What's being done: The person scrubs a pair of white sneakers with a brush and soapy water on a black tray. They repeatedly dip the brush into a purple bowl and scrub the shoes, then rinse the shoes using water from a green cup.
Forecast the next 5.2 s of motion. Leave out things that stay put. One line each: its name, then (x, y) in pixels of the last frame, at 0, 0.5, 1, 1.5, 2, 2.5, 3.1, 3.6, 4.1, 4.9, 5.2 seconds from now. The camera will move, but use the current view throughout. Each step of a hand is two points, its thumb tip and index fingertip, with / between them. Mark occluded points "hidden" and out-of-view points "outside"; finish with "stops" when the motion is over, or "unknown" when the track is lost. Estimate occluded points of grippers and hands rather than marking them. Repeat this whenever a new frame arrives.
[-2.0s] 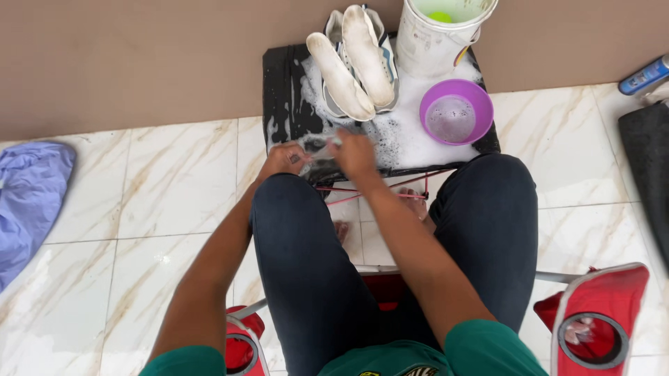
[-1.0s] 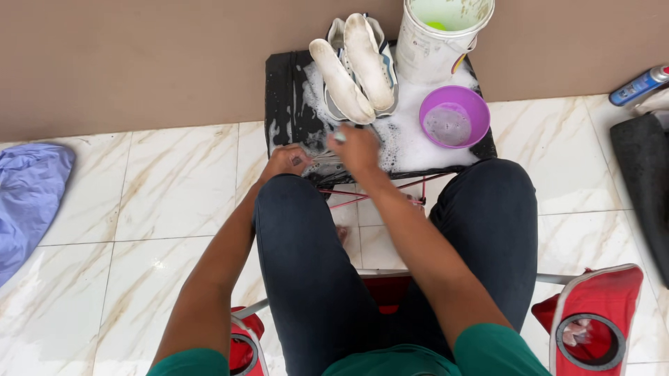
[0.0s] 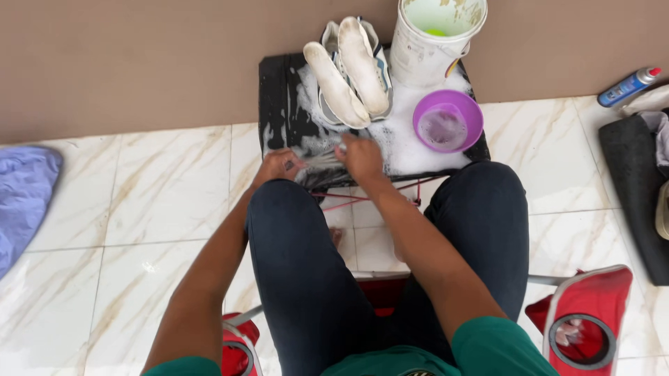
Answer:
pale blue scrub brush: (344, 147) (312, 154) (316, 143) (345, 136) (364, 138) (350, 145) (357, 146) (336, 148) (297, 150) hidden hidden
bunch of white shoelaces: (318, 162) (311, 160) (304, 158) (316, 160) (323, 161) (320, 160) (322, 162) (313, 160) hidden hidden (322, 162)
right hand: (337, 148)/(344, 138) (301, 154)/(313, 149) (300, 145)/(312, 142) (334, 136)/(347, 131) (356, 140)/(368, 140) (342, 149)/(349, 143) (349, 149)/(358, 144) (327, 149)/(335, 144) (290, 148)/(296, 143) (292, 152)/(302, 158) (358, 134)/(366, 147)

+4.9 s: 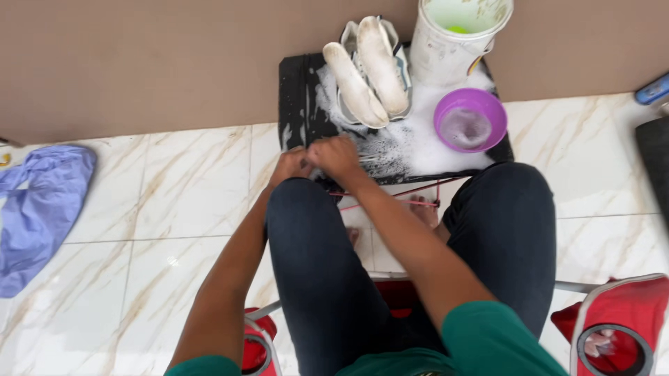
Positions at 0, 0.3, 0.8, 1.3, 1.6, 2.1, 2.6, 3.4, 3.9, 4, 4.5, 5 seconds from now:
pale blue scrub brush: hidden hidden hidden hidden hidden hidden hidden (370, 150) (348, 154) (389, 146) (383, 142) (383, 139)
bunch of white shoelaces: hidden (340, 158) (318, 171) (326, 162) (331, 157) (335, 159) (339, 160) (337, 163) (331, 165) (350, 161) stops
left hand: (315, 161)/(309, 162) (318, 159)/(313, 160) (315, 159)/(314, 162) (316, 157)/(311, 162) (318, 158)/(309, 162) (315, 159)/(304, 163) (319, 159)/(309, 163) (325, 162)/(313, 165) (331, 161)/(325, 163) (332, 162)/(326, 165) (331, 163)/(323, 167) (327, 160)/(322, 163)
right hand: (311, 148)/(320, 154) (377, 130)/(385, 143) (320, 152)/(329, 158) (314, 149)/(321, 153) (354, 155)/(362, 162) (300, 141)/(309, 150) (375, 135)/(381, 145) (362, 156)/(375, 143) (338, 156)/(348, 152) (376, 147)/(387, 142) (376, 142)/(388, 139) (377, 139)/(389, 136)

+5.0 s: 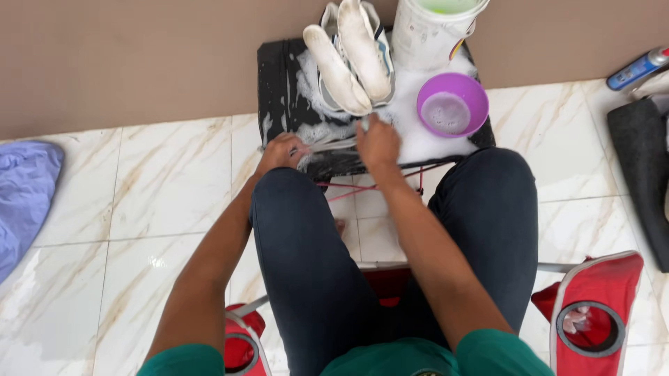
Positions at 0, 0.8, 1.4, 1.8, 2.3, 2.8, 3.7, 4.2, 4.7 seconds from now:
pale blue scrub brush: (365, 124) (318, 137) (354, 130) (398, 118) (458, 101) stops
bunch of white shoelaces: (329, 146) (309, 154) (324, 150) (322, 152) (347, 149) (374, 135) (371, 142) stops
lime green plastic cup: (437, 11) (437, 11) (437, 11) (437, 11) (437, 11) (437, 5) (439, 10) (436, 26) (440, 46)
white plastic bucket: (434, 28) (434, 28) (434, 28) (434, 28) (434, 28) (434, 28) (456, 1) outside outside
left hand: (310, 147)/(305, 150) (308, 150)/(304, 153) (308, 149)/(303, 150) (307, 158)/(303, 150) (328, 159)/(327, 146) (368, 155)/(363, 143) outside (421, 2)/outside (423, 11)/outside
right hand: (359, 125)/(371, 121) (310, 138)/(319, 136) (348, 133)/(358, 131) (418, 85)/(434, 86) (448, 34)/(453, 44) (441, 13)/(455, 5) (455, 13)/(448, 14) (453, 29)/(455, 31) (437, 28)/(439, 7)

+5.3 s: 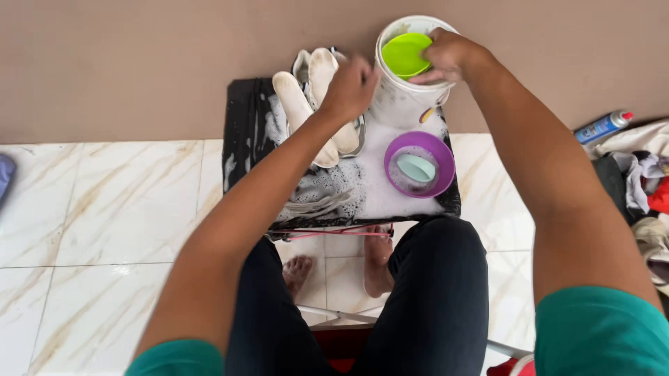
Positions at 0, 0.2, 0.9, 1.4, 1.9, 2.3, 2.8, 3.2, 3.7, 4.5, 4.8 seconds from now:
bunch of white shoelaces: (310, 206) (310, 206) (296, 212) (296, 203) (350, 192) (340, 174) (341, 149) (345, 144) (352, 141) (346, 138) (338, 151)
lime green plastic cup: (408, 54) (435, 37) (370, 132) (368, 148) (374, 113) (376, 91) (375, 82) (373, 76) (377, 63) (372, 54) (371, 45)
left hand: (378, 67)/(368, 79) (327, 204)/(313, 167) (329, 204)/(324, 191) (341, 197)/(336, 182) (364, 144)/(364, 153) (348, 114)/(354, 130) (348, 135)/(362, 111) (357, 116)/(369, 113) (364, 118)/(365, 111) (372, 98)/(370, 105) (370, 84)/(378, 93)
right hand: (418, 55)/(422, 40) (451, 44)/(448, 30) (388, 132)/(390, 117) (384, 149)/(387, 136) (390, 110)/(392, 96) (394, 86)/(399, 72) (392, 77)/(399, 63) (391, 70)/(398, 57) (393, 59)/(402, 42) (389, 51)/(401, 36) (390, 42)/(404, 24)

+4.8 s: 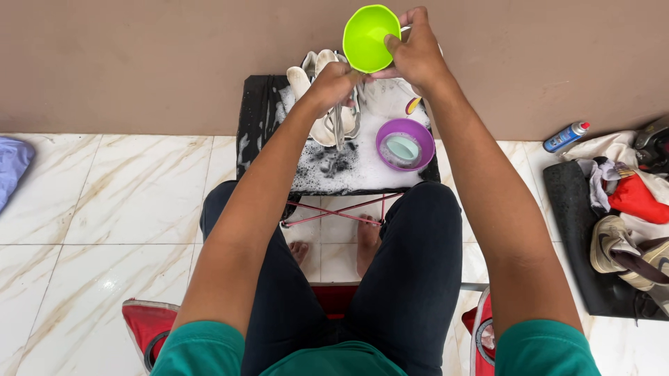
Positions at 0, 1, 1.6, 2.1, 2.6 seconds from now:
bunch of white shoelaces: (343, 113) (347, 92) (343, 90) (341, 84) (341, 59)
lime green plastic cup: (371, 39) (375, 14) (379, 4) (388, 10) (410, 36)
left hand: (369, 71)/(375, 81) (359, 46)/(364, 49) (365, 38)/(366, 34) (372, 28)/(368, 30) outside/(380, 10)
right hand: (386, 36)/(397, 23) (386, 3)/outside outside outside (416, 29)/(438, 26)

